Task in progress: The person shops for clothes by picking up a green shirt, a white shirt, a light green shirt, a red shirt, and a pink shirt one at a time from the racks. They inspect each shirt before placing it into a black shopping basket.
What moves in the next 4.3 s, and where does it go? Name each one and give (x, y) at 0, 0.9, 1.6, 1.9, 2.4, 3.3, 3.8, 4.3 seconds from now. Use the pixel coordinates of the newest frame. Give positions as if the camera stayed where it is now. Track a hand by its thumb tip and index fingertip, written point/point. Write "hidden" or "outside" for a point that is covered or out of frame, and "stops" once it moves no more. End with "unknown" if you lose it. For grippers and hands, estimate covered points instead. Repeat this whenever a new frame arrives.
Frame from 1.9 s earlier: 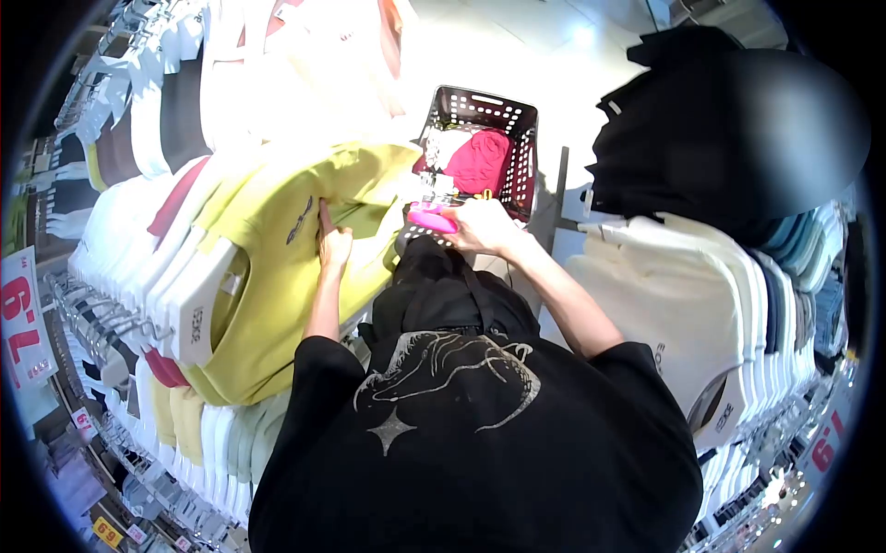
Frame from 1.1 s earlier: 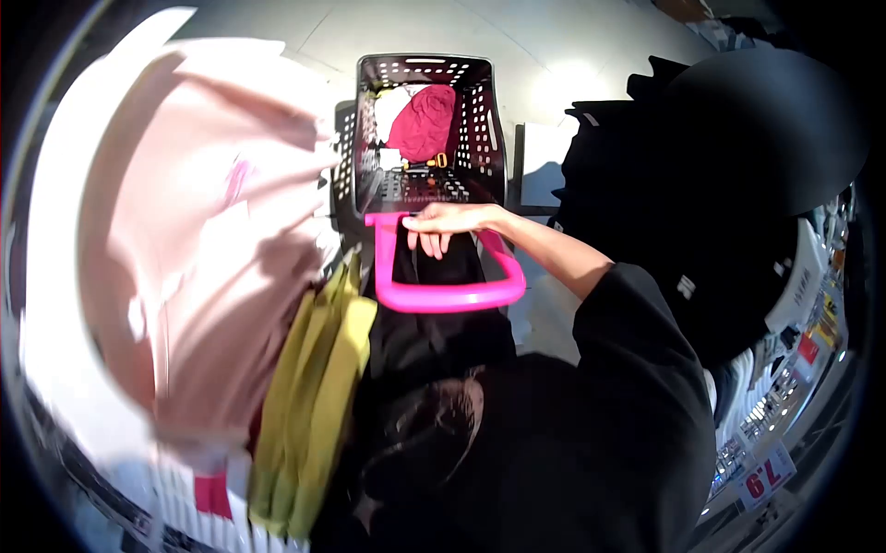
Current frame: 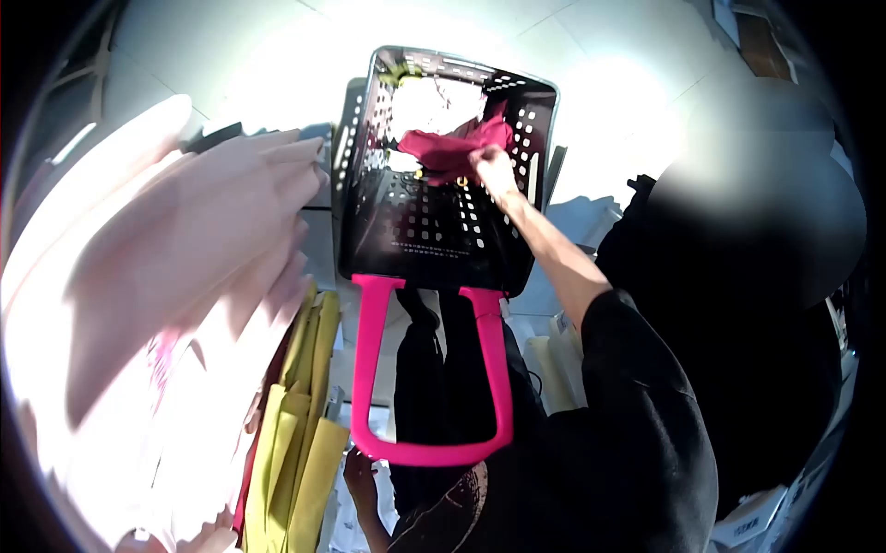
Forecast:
red shirt: (457, 147) (708, 313) (322, 305) (290, 310) (343, 331) (334, 329) (347, 360) (298, 363)
white hanger: hidden (208, 499) (208, 499) (208, 499) (208, 499) (201, 517) hidden hidden
left hand: (365, 456)/(363, 445) (258, 549)/(258, 488) outside outside outside outside outside outside

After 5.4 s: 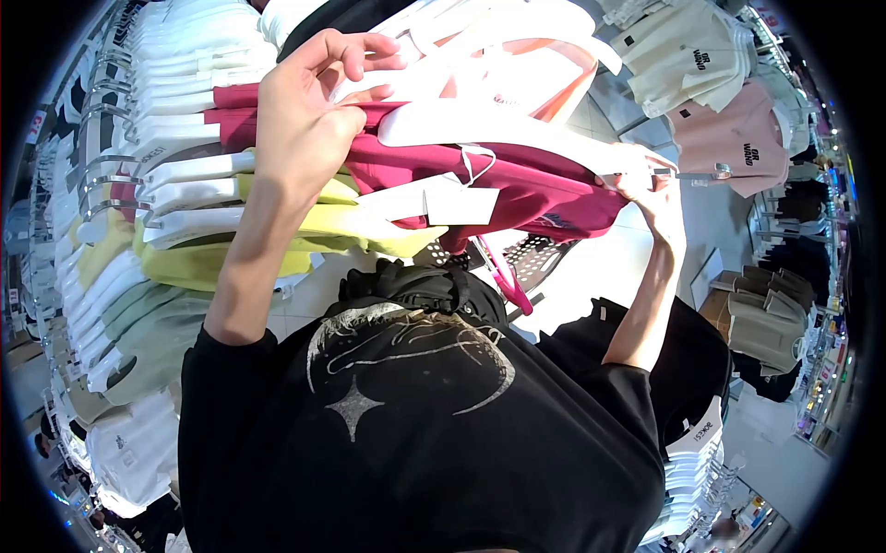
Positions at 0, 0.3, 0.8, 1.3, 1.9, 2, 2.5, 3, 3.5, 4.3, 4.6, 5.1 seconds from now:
red shirt: (485, 187) (490, 185) (459, 166) (523, 152) (470, 147) (477, 147) (535, 199) (375, 147) (346, 139) (327, 153) (332, 160) (316, 178)
white hanger: (588, 152) (593, 145) (579, 156) (609, 85) (414, 57) (415, 62) (452, 147) (183, 134) (169, 142) (151, 154) (161, 158) (173, 150)
left hand: (349, 114)/(353, 82) (335, 123)/(332, 90) (374, 92)/(396, 66) (310, 118)/(292, 98) (294, 224)/(273, 199) (289, 230)/(267, 213) (287, 227)/(269, 225) (293, 234)/(275, 218) (308, 219)/(292, 191) (307, 202)/(294, 176) (312, 195)/(299, 168) (478, 247)/(493, 231)
right hand: (614, 183)/(614, 153) (613, 176)/(610, 139) (577, 191)/(574, 142) (613, 98)/(608, 79) (369, 79)/(403, 50) (379, 77)/(416, 52) (419, 161)/(444, 125) (119, 152)/(200, 109) (98, 146)/(148, 140) (147, 173)/(159, 149) (164, 167)/(171, 144) (539, 175)/(534, 170)

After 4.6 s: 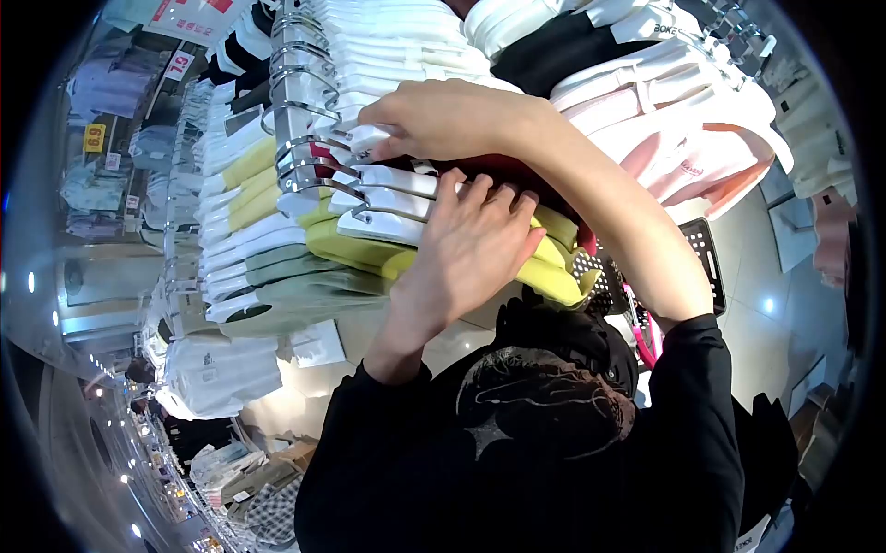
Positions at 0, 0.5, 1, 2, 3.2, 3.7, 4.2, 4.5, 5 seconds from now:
black shopping basket with pink handle: (681, 276) (681, 276) (709, 283) (724, 280) (755, 303) stops
red shirt: (519, 180) (497, 189) stops
pale pink printed shirt: hidden hidden (666, 271) (683, 271) (772, 324) (762, 265) (750, 239) (739, 258) (679, 268)
white hanger: (367, 140) (389, 135) stops
left hand: (535, 230)/(525, 199) (656, 318)/(671, 307) (664, 312)/(668, 308) (678, 304)/(683, 302) (747, 240)/(756, 218) (789, 300)/(808, 255) (738, 236)/(745, 206) (694, 188)/(696, 190) (709, 241)/(716, 240)
right hand: (381, 154)/(386, 131) (713, 258)/(709, 251) (661, 296)/(660, 296) (694, 284)/(691, 278) unknown

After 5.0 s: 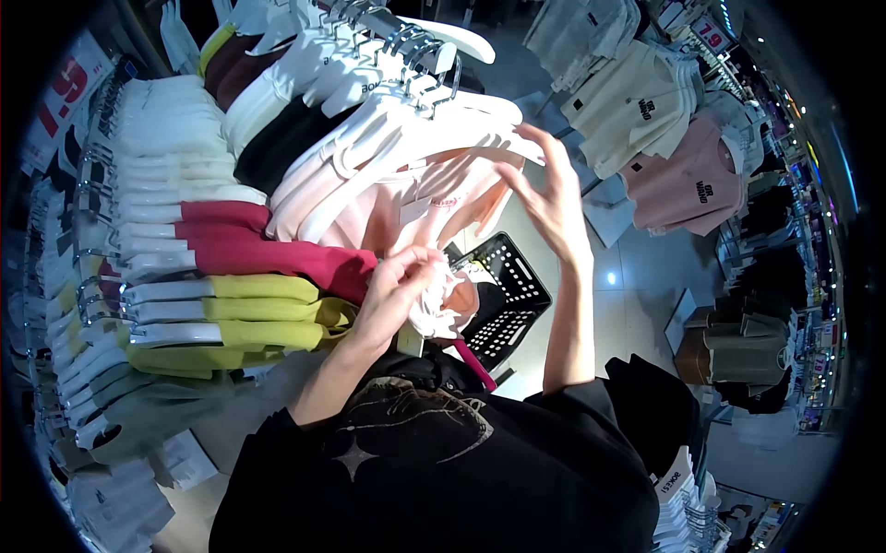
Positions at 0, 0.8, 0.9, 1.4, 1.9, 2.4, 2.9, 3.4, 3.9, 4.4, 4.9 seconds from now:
black shopping basket with pink handle: (496, 297) (496, 297) (496, 297) (496, 297) (496, 297) (496, 297) (496, 297) (534, 302) (572, 283) (539, 229) (520, 223)
pale pink printed shirt: (440, 297) (450, 270) (456, 264) (436, 246) (451, 254) (462, 245) (399, 240) (439, 218) stops
white hanger: (436, 127) (635, 188) (650, 204) (533, 233) (552, 236) (481, 142) (401, 145) (341, 112) (341, 112) hidden hidden
left hand: (432, 269)/(443, 264) (449, 232)/(453, 220) (468, 216)/(472, 204) (384, 154)/(393, 138) (376, 179)/(374, 160) (424, 232)/(403, 200) (367, 244)/(347, 225) (476, 278)/(481, 259) (386, 257)/(375, 223) (421, 288)/(415, 284) (463, 279)/(461, 279)
right hand: (500, 169)/(520, 136) (625, 223)/(604, 195) (653, 226)/(621, 195) (524, 253)/(526, 233) (542, 260)/(543, 248) (506, 173)/(502, 136) (448, 174)/(466, 127) (463, 348)/(473, 329) (538, 322)/(538, 319) (543, 278)/(549, 272) (559, 277)/(565, 274)

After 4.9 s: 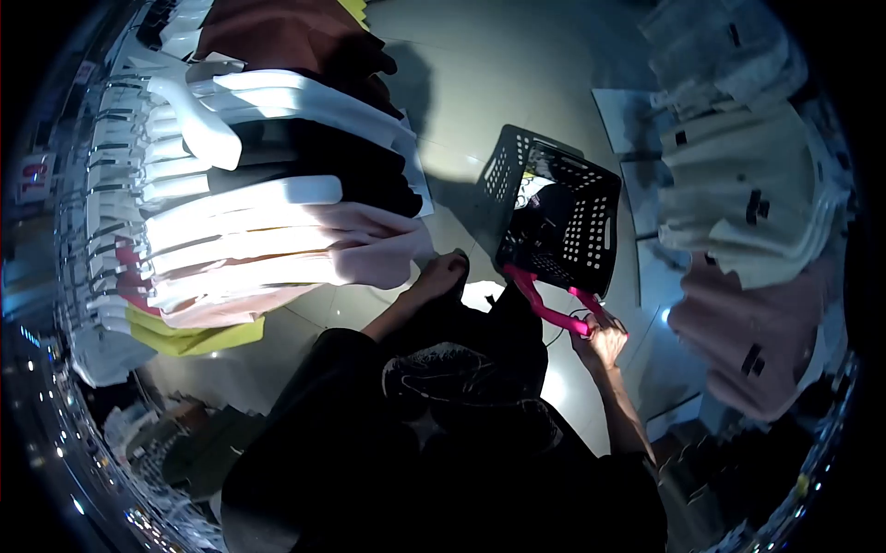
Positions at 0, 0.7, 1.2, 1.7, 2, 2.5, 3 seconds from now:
black shopping basket with pink handle: (561, 221) (506, 151) (457, 141) (460, 116) (482, 125) (486, 178) (483, 182)
left hand: (461, 266)/(463, 262) (521, 225)/(520, 234) (477, 213)/(474, 229) (485, 195)/(483, 207) (478, 194)/(481, 187) (475, 189)/(470, 206) (472, 197)/(469, 215)
right hand: (576, 321)/(587, 322) (554, 232)/(562, 225) (506, 226)/(519, 220) (504, 188)/(504, 202) (502, 165)/(504, 168) (484, 171)/(482, 166) (481, 161)/(484, 160)

